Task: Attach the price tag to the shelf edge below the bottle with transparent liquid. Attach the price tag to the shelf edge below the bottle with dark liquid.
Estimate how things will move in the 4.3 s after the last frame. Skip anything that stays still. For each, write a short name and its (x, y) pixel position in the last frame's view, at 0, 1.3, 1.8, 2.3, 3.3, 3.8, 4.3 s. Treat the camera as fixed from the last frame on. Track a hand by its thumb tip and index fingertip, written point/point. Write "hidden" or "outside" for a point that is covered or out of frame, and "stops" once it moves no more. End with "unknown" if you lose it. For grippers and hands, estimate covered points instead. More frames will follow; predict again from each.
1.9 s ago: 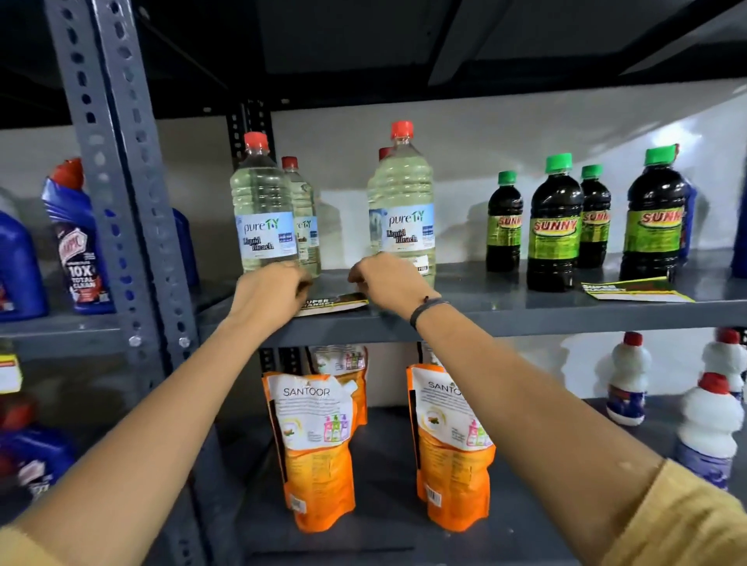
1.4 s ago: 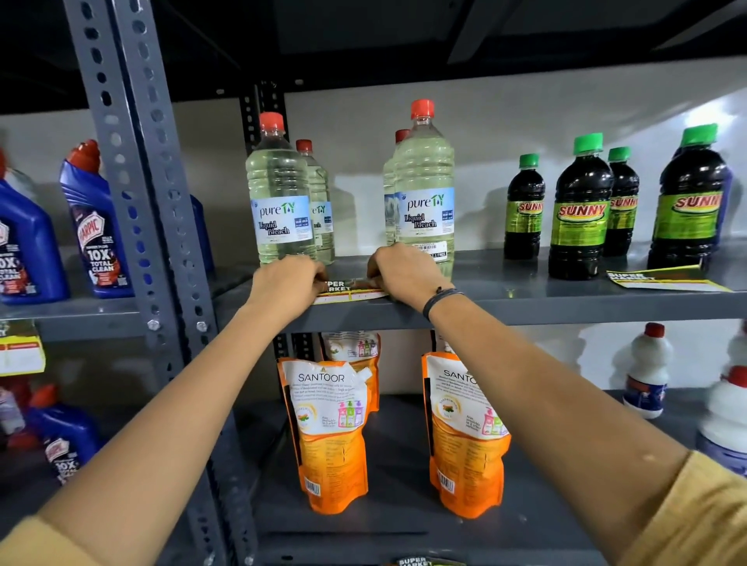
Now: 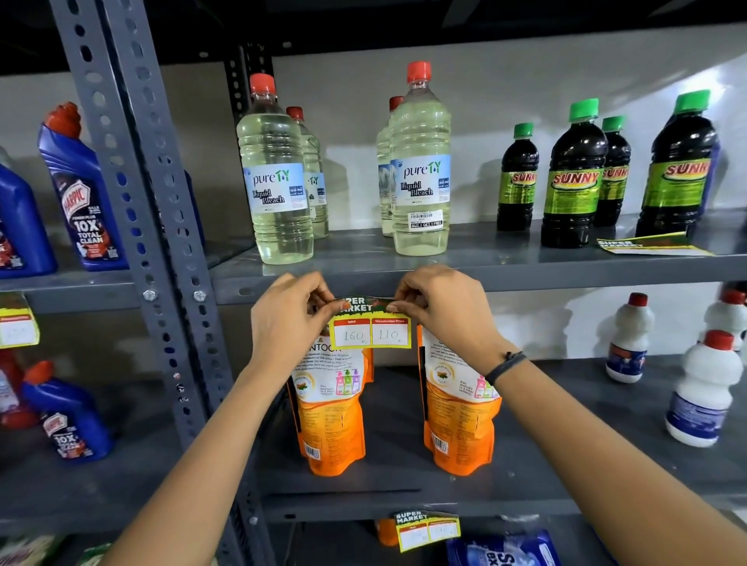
yellow price tag marked 160/110: (370, 323) (369, 303) (371, 303) (342, 304) stops
yellow price tag marked 150/75: (654, 245) (654, 245) (654, 245) (654, 245) (641, 248) (658, 239) (715, 255)
left hand: (348, 304)/(329, 303) (360, 278)/(343, 266) (370, 275)/(358, 268) (438, 237)/(438, 237) (606, 230)/(597, 229) (620, 215)/(611, 219) (678, 225)/(664, 226)
right hand: (388, 303)/(401, 299) (388, 274)/(400, 273) (387, 273)/(400, 267) (525, 243)/(532, 239) (668, 234)/(685, 237) (682, 222)/(698, 229) (728, 231)/(730, 226)

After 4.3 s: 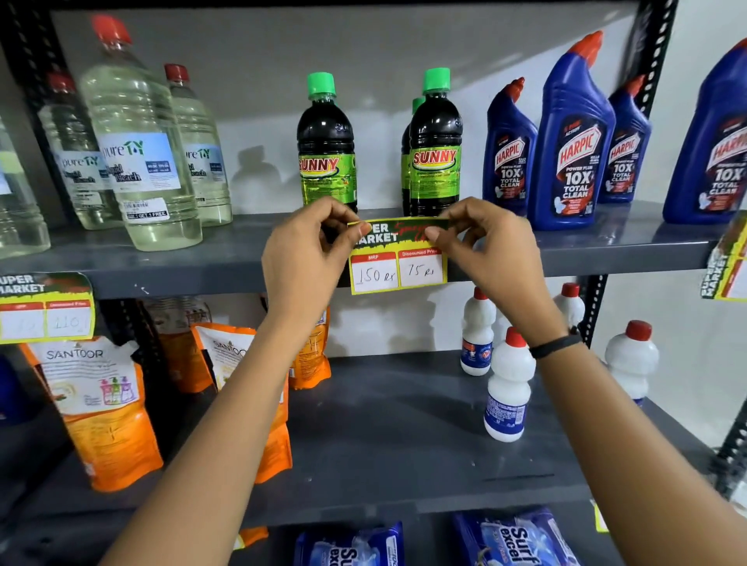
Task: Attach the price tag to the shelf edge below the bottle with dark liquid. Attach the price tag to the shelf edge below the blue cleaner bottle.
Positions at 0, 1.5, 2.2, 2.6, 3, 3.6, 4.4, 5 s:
yellow price tag marked 150/75: (398, 254) (387, 307) (391, 291) (400, 290) (405, 291) (367, 295) stops
yellow price tag marked 120/90: (727, 260) (727, 260) (727, 260) (727, 260) (727, 260) (727, 260) (743, 260) (738, 282)
left hand: (368, 220)/(358, 221) (365, 275)/(354, 281) (365, 254)/(350, 263) (399, 255)/(390, 247) (401, 255)/(394, 248) (618, 296)/(625, 299) (702, 289)/(718, 291) (690, 273)/(694, 281)
right hand: (429, 227)/(437, 221) (415, 289)/(429, 285) (416, 262)/(431, 268) (415, 261)/(432, 242) (425, 260)/(438, 243) (714, 226)/(713, 227) (725, 212)/(723, 211) outside

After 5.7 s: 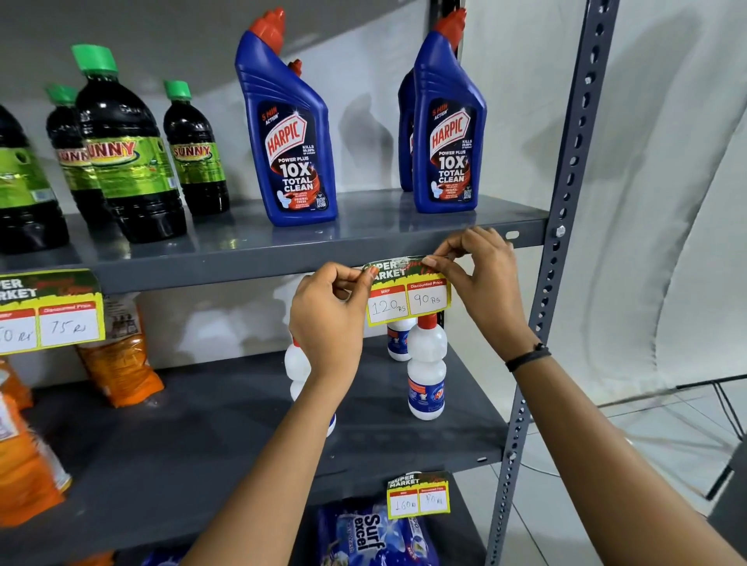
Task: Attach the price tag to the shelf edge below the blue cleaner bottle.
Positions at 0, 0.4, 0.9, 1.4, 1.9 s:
yellow price tag marked 120/90: (407, 289) (408, 273) (408, 265) (416, 265) (415, 266)
left hand: (368, 264)/(358, 280) (369, 245)/(360, 264) (374, 239)/(358, 252) (397, 228)/(386, 228) (396, 223)/(380, 219)
right hand: (427, 255)/(437, 257) (432, 237)/(441, 242) (431, 228)/(443, 231) (429, 230)/(437, 222) (423, 205)/(432, 202)

